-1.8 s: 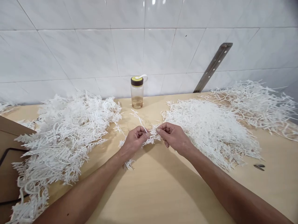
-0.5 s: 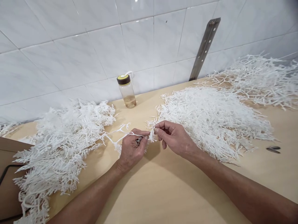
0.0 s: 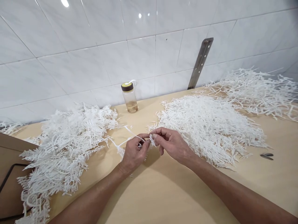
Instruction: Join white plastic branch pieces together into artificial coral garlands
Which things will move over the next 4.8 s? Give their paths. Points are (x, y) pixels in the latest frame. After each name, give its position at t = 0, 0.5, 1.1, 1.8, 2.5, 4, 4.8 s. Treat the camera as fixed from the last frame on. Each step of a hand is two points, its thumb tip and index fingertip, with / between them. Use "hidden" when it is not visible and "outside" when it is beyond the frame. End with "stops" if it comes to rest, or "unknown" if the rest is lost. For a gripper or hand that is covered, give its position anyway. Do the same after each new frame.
white plastic branch stem: (132, 139) (134, 139) (136, 140) (138, 140) (135, 141) stops
left hand: (149, 140)/(151, 138) (149, 143)/(153, 144) (153, 146)/(152, 151) (154, 145)/(151, 151) (152, 143)/(153, 147) (151, 142)/(149, 147) (151, 138)/(150, 143)
right hand: (153, 135)/(151, 136) (152, 140)/(154, 143) (160, 137)/(160, 142) (168, 127)/(166, 131) (155, 140)/(156, 143) (172, 121)/(172, 126) (155, 136)/(155, 137)

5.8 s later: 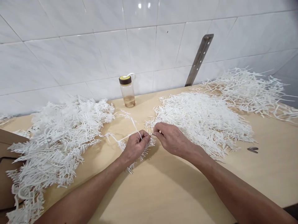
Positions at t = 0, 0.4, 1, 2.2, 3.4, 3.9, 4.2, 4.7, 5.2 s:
white plastic branch stem: (133, 135) (131, 135) (130, 134) (130, 136) (126, 134) stops
left hand: (151, 137)/(148, 142) (150, 137)/(147, 142) (146, 133)/(145, 139) (149, 134)/(147, 141) (144, 131)/(142, 136) stops
right hand: (157, 132)/(157, 136) (166, 123)/(165, 127) (170, 116)/(168, 115) (154, 138)/(154, 141) (151, 139)/(154, 145) (155, 127)/(156, 135) (161, 123)/(163, 125) (151, 135)/(149, 134) (151, 137)/(150, 141)

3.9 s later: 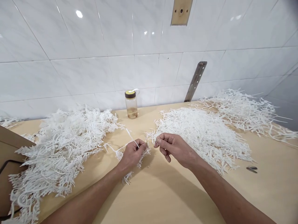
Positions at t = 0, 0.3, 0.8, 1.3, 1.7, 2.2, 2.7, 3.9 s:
left hand: (148, 143)/(145, 150) (147, 142)/(144, 149) (147, 142)/(144, 148) (147, 142)/(144, 149) (144, 139)/(142, 146) (147, 142)/(146, 146) (148, 143)/(146, 146) (148, 141)/(146, 143)
right hand: (157, 140)/(157, 147) (163, 136)/(164, 138) (152, 147)/(150, 146) (152, 149)/(151, 153) (146, 176)/(148, 181) (164, 137)/(163, 137) (153, 147)/(153, 150) (152, 143)/(152, 143)

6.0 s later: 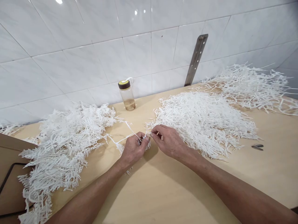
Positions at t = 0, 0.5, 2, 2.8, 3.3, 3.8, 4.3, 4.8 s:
right hand: (154, 134)/(152, 136) (161, 127)/(160, 131) (154, 136)/(154, 138) (152, 139)/(153, 140) (156, 135)/(155, 138) (167, 123)/(167, 124) (151, 138)/(152, 141) (157, 134)/(156, 137)

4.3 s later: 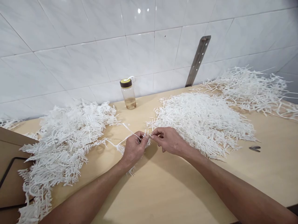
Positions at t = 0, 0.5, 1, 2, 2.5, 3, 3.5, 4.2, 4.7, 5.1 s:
right hand: (151, 136)/(152, 140) (157, 133)/(156, 135) (154, 130)/(155, 133) (153, 137)/(153, 140) (153, 137)/(153, 139) (152, 134)/(152, 137) (162, 123)/(162, 125) (149, 140)/(152, 141) (153, 136)/(151, 140) (154, 138)/(153, 142)

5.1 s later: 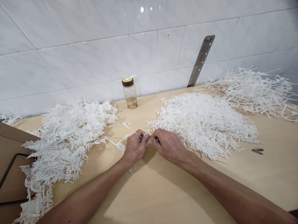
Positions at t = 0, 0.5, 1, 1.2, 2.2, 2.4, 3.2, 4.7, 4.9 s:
small white plastic sprig: hidden hidden (151, 126) (147, 134) (149, 138) (149, 138) hidden hidden hidden
right hand: (155, 137)/(154, 142) (156, 135)/(155, 139) (157, 129)/(157, 131) (149, 138)/(151, 142) (154, 137)/(154, 142) (155, 137)/(155, 143) (154, 141)/(156, 146) (153, 149)/(154, 153) (151, 152)/(153, 156)

